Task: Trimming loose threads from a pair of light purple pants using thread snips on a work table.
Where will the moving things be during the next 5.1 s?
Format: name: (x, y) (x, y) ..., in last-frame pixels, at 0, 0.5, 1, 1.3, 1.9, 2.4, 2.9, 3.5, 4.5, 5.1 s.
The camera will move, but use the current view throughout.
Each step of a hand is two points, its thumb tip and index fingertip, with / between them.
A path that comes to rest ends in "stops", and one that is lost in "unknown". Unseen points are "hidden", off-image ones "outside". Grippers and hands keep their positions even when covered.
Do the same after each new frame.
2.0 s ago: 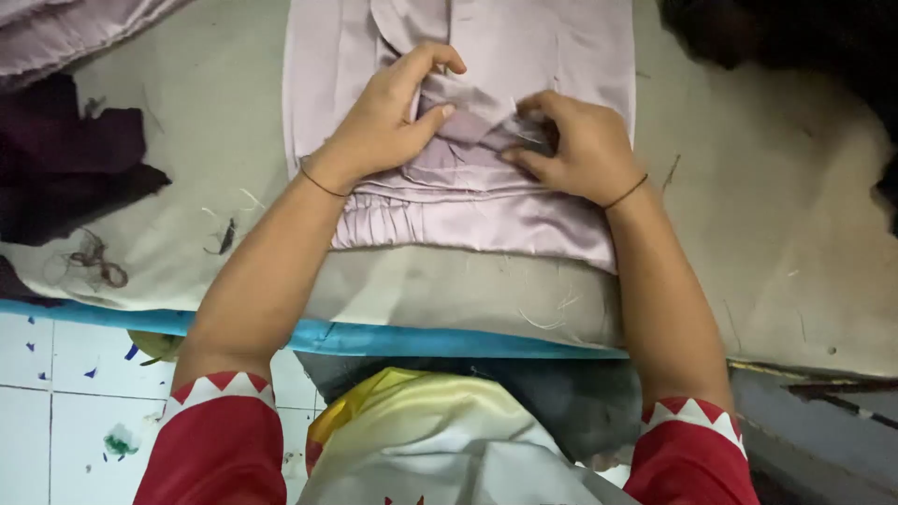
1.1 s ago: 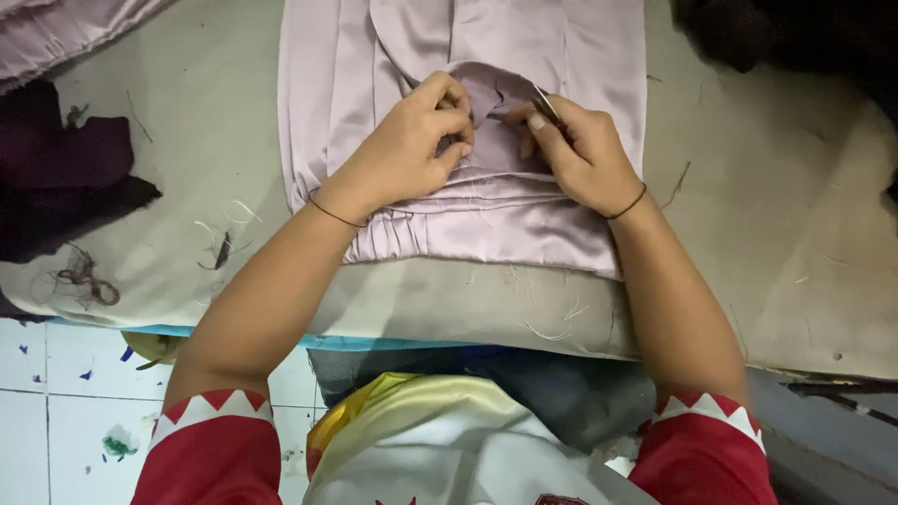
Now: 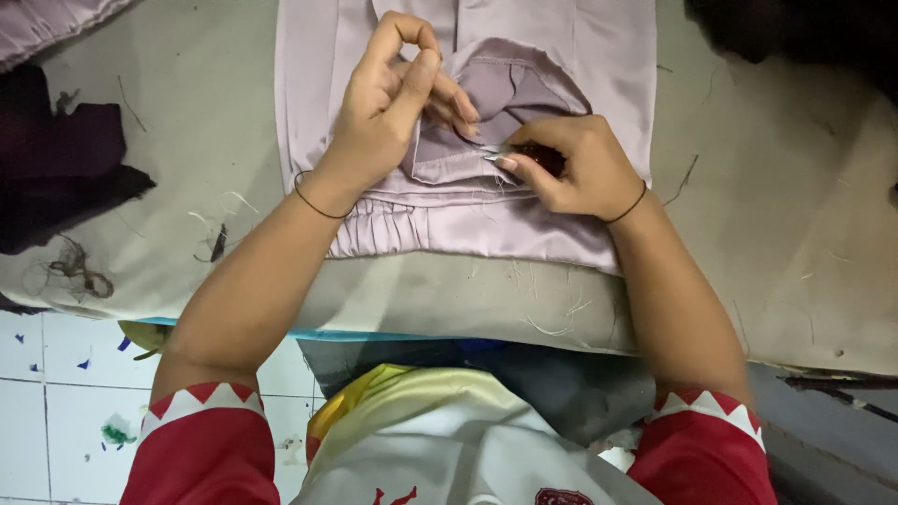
dark red thread snips: (525, 156) (544, 142) (544, 108) (548, 127) (526, 154) (516, 159) (520, 158) (515, 156) (555, 117) (553, 134)
left hand: (436, 55)/(437, 62) outside (495, 179)/(487, 150) (476, 164)/(467, 161) (479, 141)/(471, 142) (481, 138)/(475, 139) (463, 161)/(464, 164) (473, 139)/(472, 144) unknown
right hand: (504, 157)/(508, 155) (517, 140)/(515, 139) (547, 96)/(535, 130) (527, 122)/(530, 138) (500, 161)/(511, 156) (492, 157)/(510, 155) (500, 167)/(518, 159) (498, 161)/(510, 154) (536, 105)/(544, 138) (517, 132)/(524, 141)

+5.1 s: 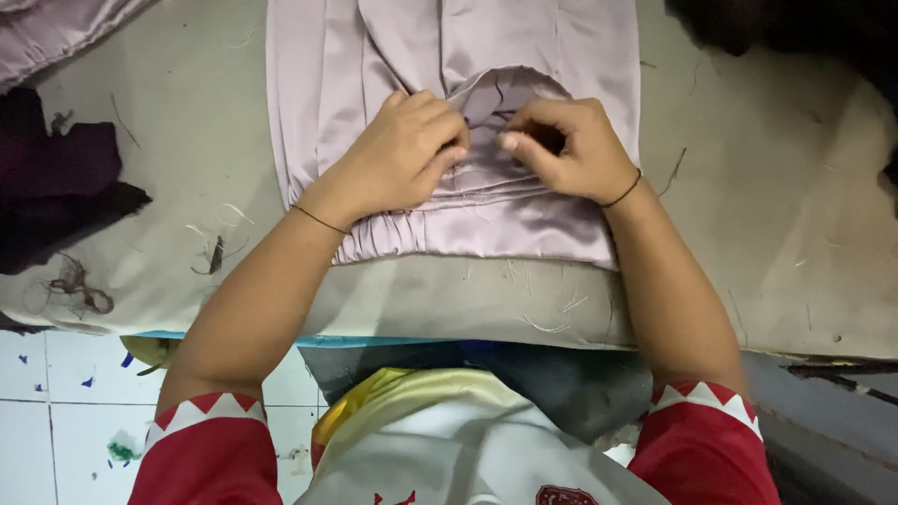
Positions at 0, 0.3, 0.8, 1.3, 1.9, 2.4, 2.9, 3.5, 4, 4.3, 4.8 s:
dark red thread snips: (539, 137) (512, 152) (516, 159) (536, 143) (554, 129) (546, 137) (555, 131) (548, 149) (533, 141) (502, 156) (524, 133)
left hand: (462, 151)/(458, 152) (459, 135)/(455, 141) (456, 128)/(462, 134) unknown
right hand: (503, 137)/(511, 145) (483, 163)/(500, 155) (488, 172)/(504, 163) (503, 145)/(515, 151) (517, 127)/(526, 143) (512, 139)/(520, 143) (520, 132)/(522, 139) (539, 164)/(536, 138) (501, 151)/(503, 107) (498, 163)/(476, 133) (506, 137)/(494, 134)

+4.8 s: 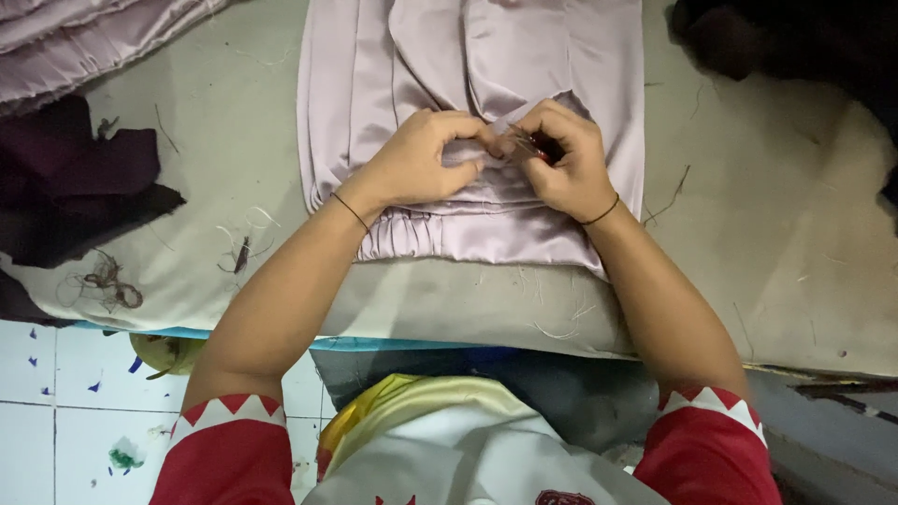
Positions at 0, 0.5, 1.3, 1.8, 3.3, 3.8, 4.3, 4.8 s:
dark red thread snips: (537, 144) (545, 149) (525, 163) (555, 140) (652, 83) (572, 142) (549, 163) (561, 154)
left hand: (485, 165)/(497, 150) (488, 140)/(488, 142) (490, 141)/(486, 145) (211, 27)/(221, 46) (400, 75)/(393, 40) (484, 198)/(490, 193) (481, 175)/(483, 175) (482, 189)/(488, 191)
right hand: (520, 149)/(509, 145) (520, 153)/(511, 133) (499, 164)/(511, 158) (525, 146)/(530, 133) (628, 74)/(647, 42) (539, 144)/(529, 132) (522, 172)/(526, 163) (532, 158)/(534, 153)

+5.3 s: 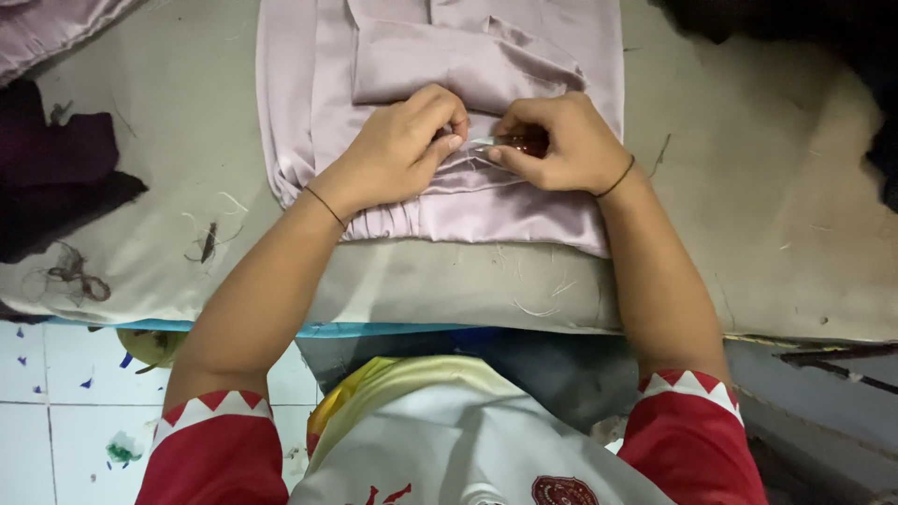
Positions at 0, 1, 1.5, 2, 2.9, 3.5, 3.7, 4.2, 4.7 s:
dark red thread snips: (515, 143) (501, 143) (498, 144) (525, 130) (489, 157) (497, 156) (501, 151) (497, 155) (514, 131)
right hand: (491, 156)/(498, 144) (476, 153)/(489, 148) (473, 153)/(485, 150) (492, 151)/(498, 125) (473, 169)/(484, 149) (474, 161)/(487, 153) (479, 163)/(490, 146) (474, 162)/(489, 152) (496, 143)/(495, 118)

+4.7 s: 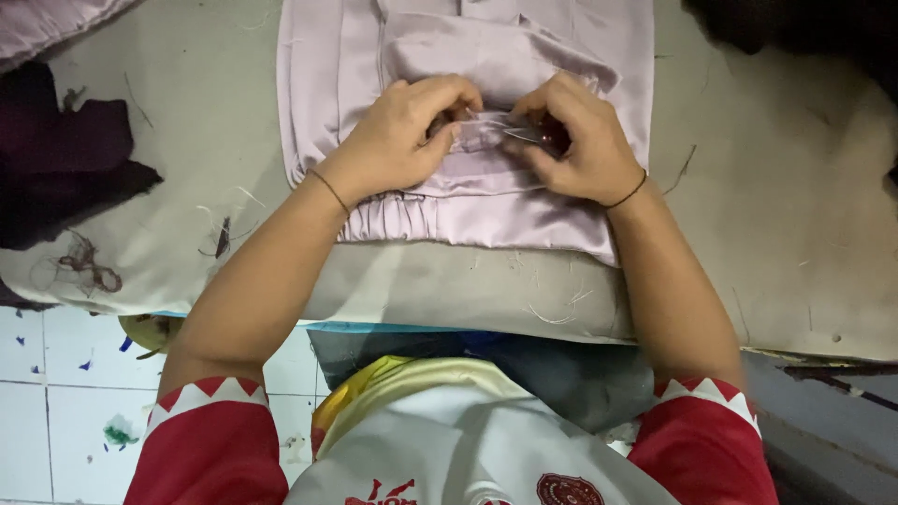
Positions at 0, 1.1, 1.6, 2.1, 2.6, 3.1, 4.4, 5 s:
dark red thread snips: (539, 135) (519, 139) (515, 145) (517, 145) (574, 125) (586, 142) (611, 72) (627, 73)
left hand: (456, 127)/(477, 110) (467, 116)/(470, 119) (472, 117)/(476, 123) (471, 117)/(477, 124) (259, 18)/(274, 59) (377, 186)/(383, 146) (431, 129)/(427, 117) (232, 59)/(248, 72)
right hand: (520, 147)/(520, 121) (498, 154)/(502, 128) (491, 160)/(499, 138) (493, 151)/(498, 144) (529, 146)/(544, 113) (560, 191)/(577, 146) (584, 66)/(607, 80) (591, 68)/(617, 89)

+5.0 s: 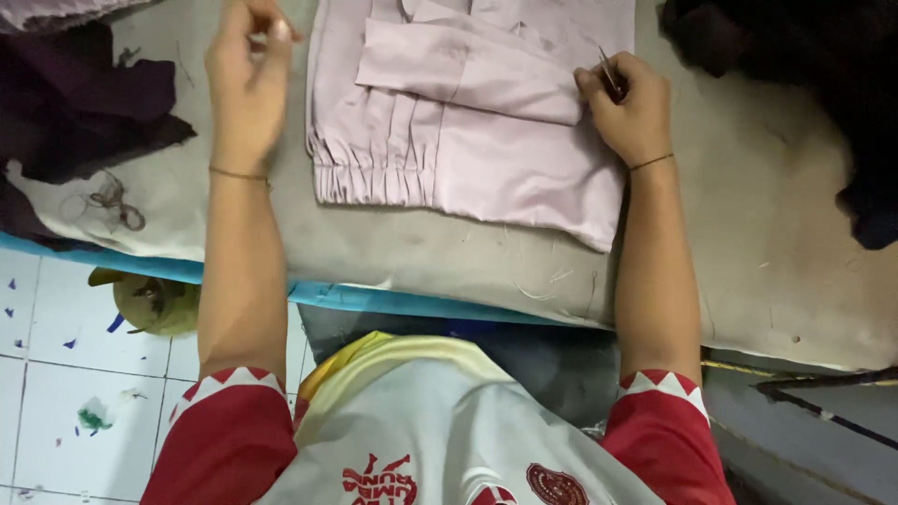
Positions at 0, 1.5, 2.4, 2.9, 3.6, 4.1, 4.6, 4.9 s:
light purple satin pants: (470, 105) (472, 144) (487, 96) (472, 112) (472, 116) stops
dark red thread snips: (612, 77) (617, 168) (616, 98) (559, 125) (467, 182) (466, 189) (583, 149) (596, 185)
left hand: (282, 17)/(292, 33) (259, 156)/(226, 111) (366, 60)/(390, 33) (419, 152)/(416, 147) (419, 150)/(423, 160) (416, 147)/(417, 158) (115, 196)/(149, 210) (307, 196)/(328, 149)
right hand: (582, 72)/(603, 91) (563, 180)/(570, 130) (616, 105)/(623, 101) (531, 118)/(522, 86) (449, 194)/(454, 171) (441, 200)/(446, 185) (544, 163)/(554, 129) (595, 203)/(551, 162)

